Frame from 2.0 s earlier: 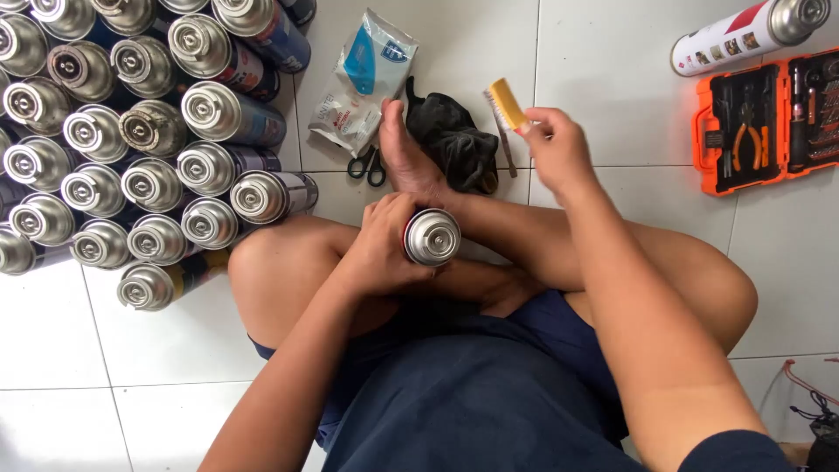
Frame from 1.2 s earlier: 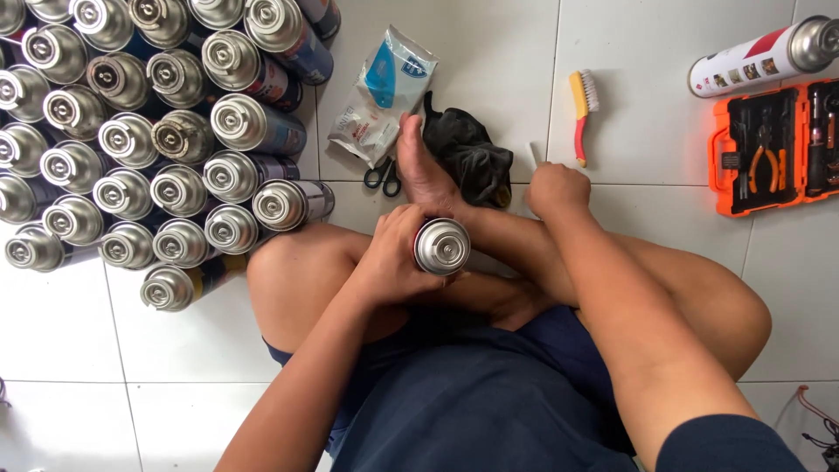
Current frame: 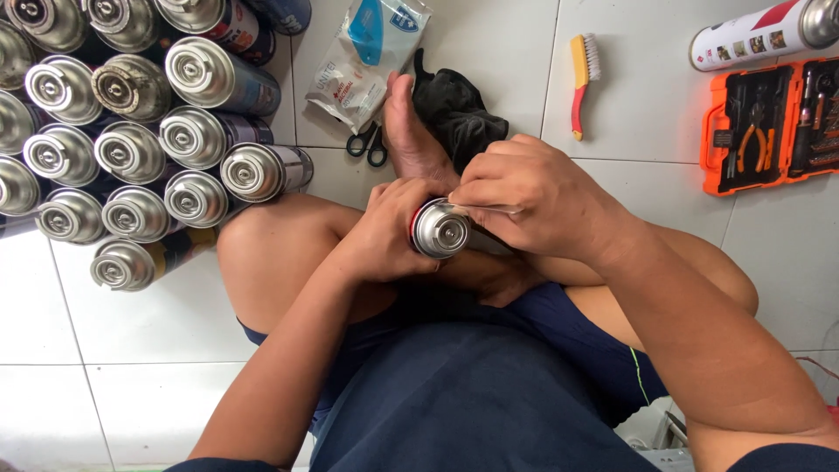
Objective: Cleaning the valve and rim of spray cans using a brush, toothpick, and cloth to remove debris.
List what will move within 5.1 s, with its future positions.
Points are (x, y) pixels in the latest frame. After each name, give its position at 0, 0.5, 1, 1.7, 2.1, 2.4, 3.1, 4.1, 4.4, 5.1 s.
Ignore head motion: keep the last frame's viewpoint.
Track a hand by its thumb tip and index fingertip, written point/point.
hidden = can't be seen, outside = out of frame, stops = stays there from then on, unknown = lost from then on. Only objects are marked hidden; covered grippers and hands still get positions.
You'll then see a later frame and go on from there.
blue and white gas can: (439, 229) (439, 229) (444, 233) (446, 232) (441, 234) (448, 234) (448, 233) (451, 235) (449, 234) (457, 238)
thin flat metal pick: (482, 207) (490, 215) (510, 230) (508, 228) (488, 237) (523, 234) (511, 231) (513, 223) (501, 225) (519, 235)
left hand: (440, 269)/(448, 198) (439, 267)/(449, 200) (449, 277)/(456, 205) (451, 275)/(458, 206) (447, 275)/(458, 204) (449, 272)/(459, 205) (451, 270)/(463, 204) (455, 271)/(464, 207) (453, 272)/(460, 205) (456, 272)/(468, 210)
right hand: (458, 201)/(463, 208) (459, 207)/(468, 217) (492, 221)/(487, 226) (479, 216)/(486, 231) (458, 216)/(458, 229) (488, 222)/(496, 232) (475, 219)/(475, 217) (477, 215)/(476, 213) (465, 214)/(462, 211) (487, 222)/(486, 224)

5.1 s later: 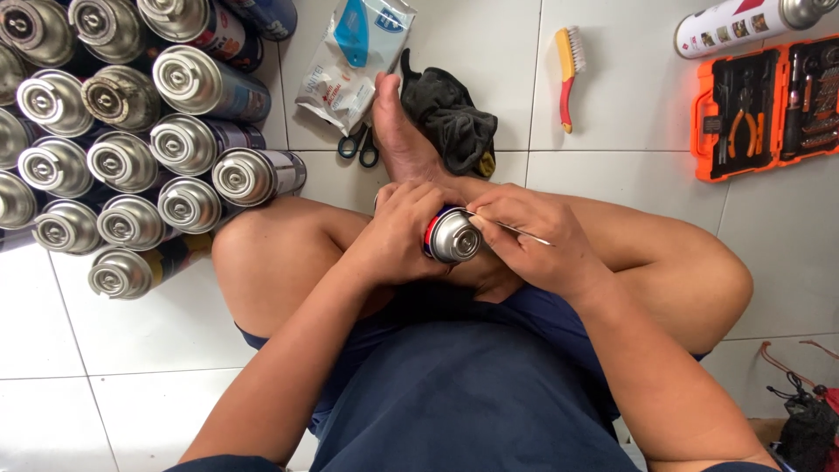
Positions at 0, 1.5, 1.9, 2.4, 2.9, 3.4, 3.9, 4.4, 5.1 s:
blue and white gas can: (450, 235) (442, 231) (436, 240) (435, 242) (432, 242) (372, 184) (372, 175) (381, 177) (396, 189)
thin flat metal pick: (509, 228) (533, 249) (544, 252) (514, 253) (485, 252) (583, 179) (552, 142) (506, 133) (506, 133)
black and yellow cloth: (448, 118) (448, 118) (448, 118) (448, 118) (448, 118) (448, 118) (448, 118) (448, 118) (480, 213)
left hand: (450, 269)/(460, 207) (446, 270)/(455, 200) (445, 276)/(450, 209) (447, 281)/(451, 212) (444, 276)/(446, 211) (325, 135)/(361, 139) (294, 120)/(367, 134) (311, 103)/(373, 127) (339, 100)/(403, 93)
right hand: (476, 217)/(476, 219) (492, 228)/(494, 244) (498, 234)/(499, 254) (476, 234)/(471, 239) (438, 230)/(451, 237) (541, 166)/(528, 175) (533, 153)/(539, 134) (520, 121)/(521, 105) (498, 202)/(497, 198)

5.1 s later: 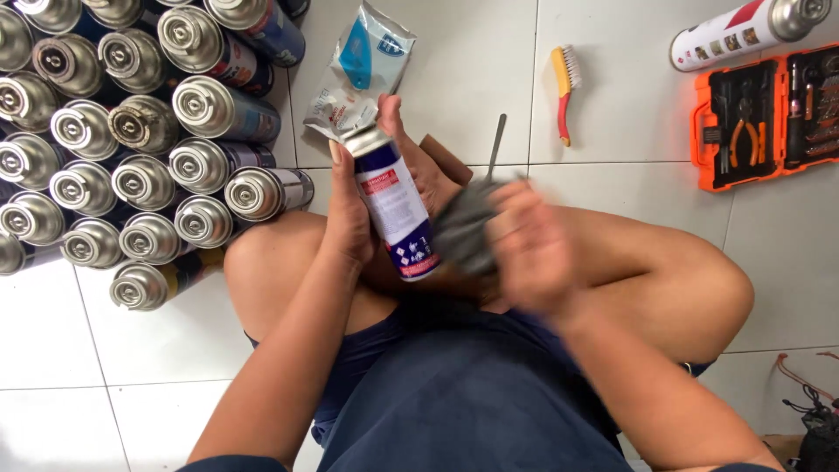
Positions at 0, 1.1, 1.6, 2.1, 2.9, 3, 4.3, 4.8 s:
blue and white gas can: (391, 203) (443, 213) (427, 193) (372, 242) (430, 227) (431, 234) (423, 257) (433, 261)
black and yellow cloth: (469, 226) (477, 220) (447, 215) (443, 186) (469, 210) (463, 217) (486, 223) (514, 217)
left hand: (334, 122)/(397, 113) (450, 236)/(438, 171) (420, 220)/(425, 163) (451, 243)/(438, 203) (430, 262)/(420, 197) (437, 276)/(425, 205) (442, 294)/(443, 219) (443, 297)/(452, 223)
right hand: (485, 214)/(486, 211) (480, 229)/(471, 217) (460, 226)/(459, 209) (458, 191)/(473, 204) (471, 215)/(460, 216) (462, 214)/(448, 214) (503, 234)/(519, 234) (538, 223)/(541, 191)

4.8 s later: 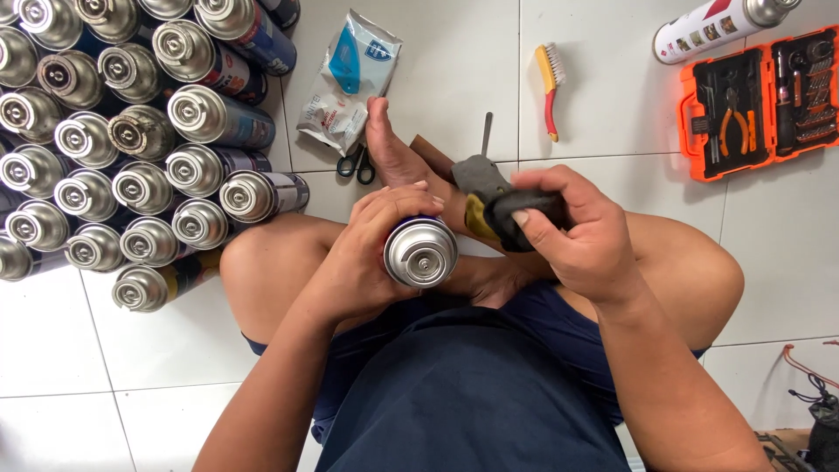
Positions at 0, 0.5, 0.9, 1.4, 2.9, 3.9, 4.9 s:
blue and white gas can: (419, 250) (427, 257) (424, 244) (410, 192) (430, 197) (381, 189) (425, 205)
black and yellow cloth: (501, 207) (478, 205) (460, 189) (467, 193) (475, 193) (469, 210) (459, 146)
left hand: (432, 286)/(436, 212) (435, 294)/(443, 219) (438, 280)/(430, 208) (420, 216)/(394, 168) (451, 229)/(418, 170) (378, 143)/(360, 143) (386, 133)/(401, 117)
right hand: (522, 210)/(523, 178) (468, 216)/(469, 195) (440, 203)/(434, 196) (424, 245)/(421, 218) (488, 175)/(485, 158) (483, 207)/(480, 159) (420, 201)/(449, 122)

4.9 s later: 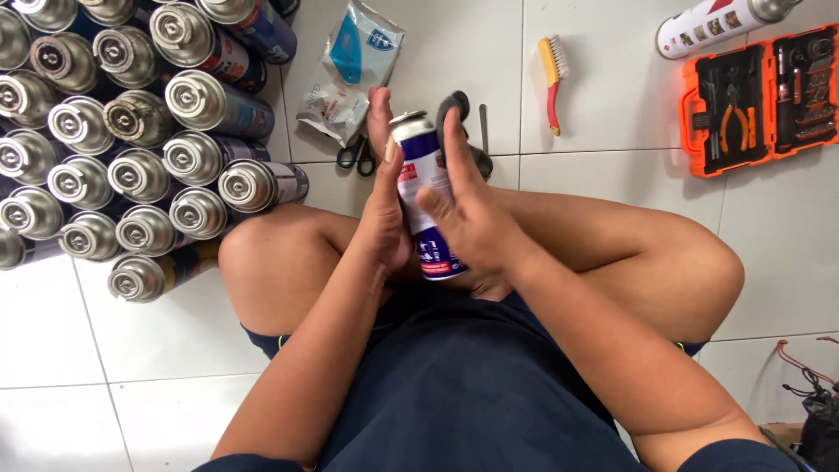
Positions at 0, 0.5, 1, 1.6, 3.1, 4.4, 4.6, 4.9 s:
blue and white gas can: (426, 197) (424, 204) (411, 194) (418, 189) (377, 143) (376, 124) (374, 121) (393, 147)
black and yellow cloth: (461, 138) (465, 167) (459, 181) (460, 155) (448, 179) (451, 203) (463, 209) (497, 193)
left hand: (389, 123)/(403, 108) (407, 135)/(435, 153) (379, 142)/(383, 89) (407, 144)/(433, 143) (321, 103)/(370, 90) (311, 93)/(346, 96) (352, 110)/(317, 84) (428, 173)/(379, 105)
right hand: (422, 193)/(450, 113) (417, 282)/(443, 178) (413, 316)/(432, 214) (446, 192)/(449, 134) (421, 253)/(418, 216) (471, 238)/(488, 170) (507, 201)/(488, 165) (554, 207)/(547, 152)

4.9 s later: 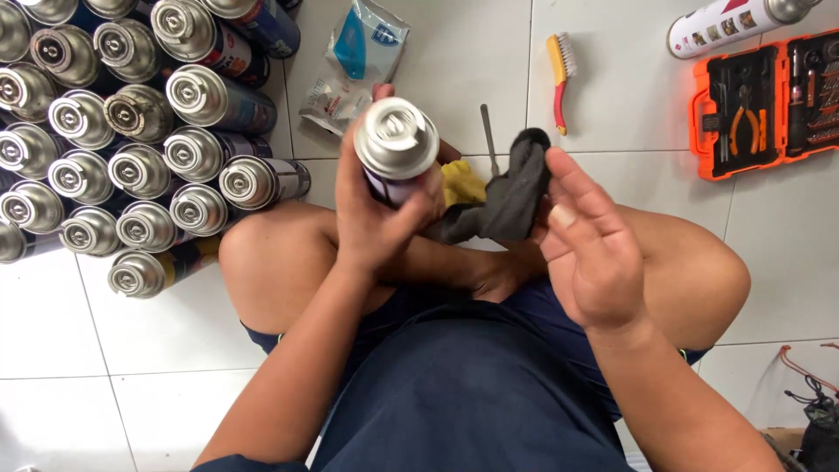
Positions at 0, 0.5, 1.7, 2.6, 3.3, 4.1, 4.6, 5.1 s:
yellow and red brush: (560, 81) (560, 81) (532, 98) (524, 96) (557, 80) stops
blue and white gas can: (396, 151) (473, 235) (421, 87) (427, 42) (427, 42) (431, 68) hidden hidden
black and yellow cloth: (501, 197) (460, 184) (472, 131) stops
brown sandpaper piece: (448, 152) (448, 152) hidden hidden hidden (489, 91) (465, 84) (462, 64)
left hand: (431, 175)/(383, 106) (476, 269)/(464, 199) (444, 132)/(410, 55) (457, 100)/(437, 47) (467, 83)/(452, 24) (463, 114)/(465, 57) (475, 104)/(485, 74) (473, 90)/(487, 67)
right hand: (559, 212)/(553, 156) (473, 265)/(487, 165) (522, 148)/(524, 125) (530, 139)/(528, 128) (437, 154)/(436, 139) (493, 128)/(505, 86) (512, 110)/(501, 96) (506, 136)/(510, 95)

